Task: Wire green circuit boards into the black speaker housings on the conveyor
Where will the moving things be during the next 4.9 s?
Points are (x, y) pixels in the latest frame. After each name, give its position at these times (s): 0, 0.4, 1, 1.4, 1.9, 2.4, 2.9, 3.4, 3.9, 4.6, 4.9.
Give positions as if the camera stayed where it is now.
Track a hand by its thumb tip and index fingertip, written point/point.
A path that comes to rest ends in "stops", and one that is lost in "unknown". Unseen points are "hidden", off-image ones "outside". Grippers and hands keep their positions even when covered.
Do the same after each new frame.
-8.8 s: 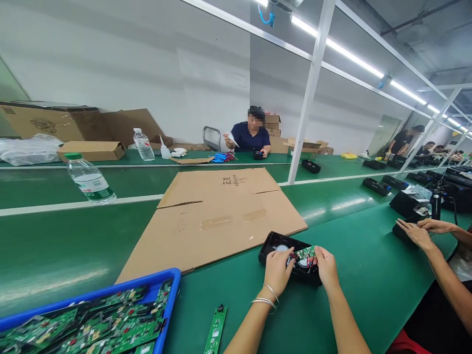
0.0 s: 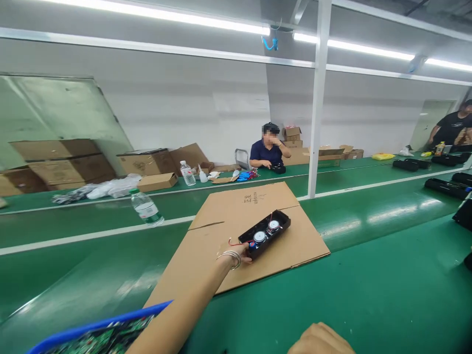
black speaker housing: (265, 234) (277, 348) outside stops
left hand: (255, 241)/(255, 246) outside outside outside outside outside outside outside outside outside outside

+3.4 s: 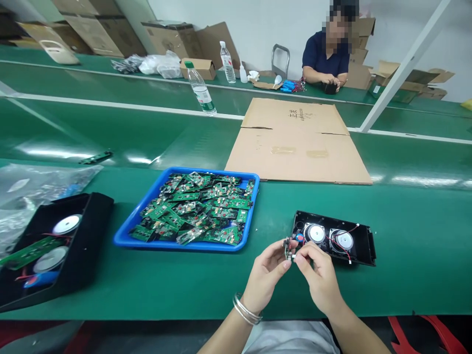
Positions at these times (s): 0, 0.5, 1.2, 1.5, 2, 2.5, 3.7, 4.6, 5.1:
green circuit board: (287, 250) (290, 258) (286, 266) (312, 259) (319, 239) (319, 239) (318, 242) (319, 234) (321, 234)
left hand: (292, 261)/(291, 242) (293, 269)/(296, 252) (292, 274)/(289, 260) (322, 267)/(313, 256) (323, 245)/(320, 234) (324, 245)/(324, 234) (320, 244)/(333, 240) (324, 237)/(320, 229) (321, 237)/(322, 228)
right hand: (297, 254)/(298, 268) (297, 253)/(300, 269) (341, 257)/(332, 246) (347, 249)/(337, 249) (334, 241)/(326, 243) (331, 243)/(325, 247) (328, 240)/(320, 239) (344, 235)/(345, 233) (334, 237)/(328, 238)

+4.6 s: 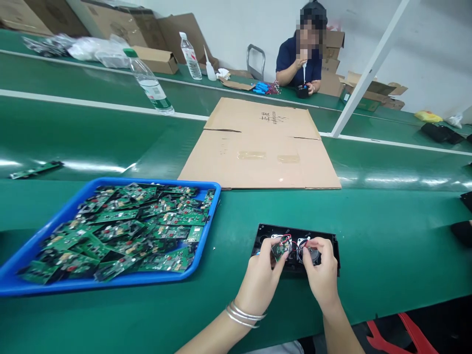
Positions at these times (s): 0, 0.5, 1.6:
left hand: (285, 252)/(283, 243) (283, 252)/(285, 241) (282, 257)/(292, 248)
right hand: (308, 246)/(308, 244) (298, 250)/(292, 251) (294, 251)/(293, 259)

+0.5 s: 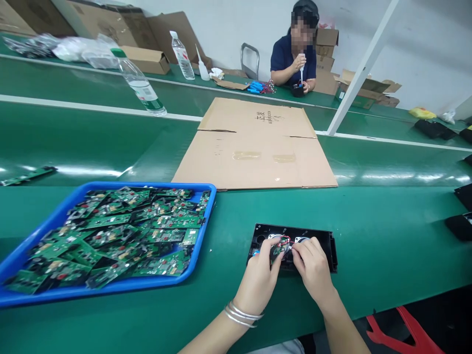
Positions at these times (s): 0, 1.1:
left hand: (281, 252)/(282, 241) (279, 256)/(290, 247)

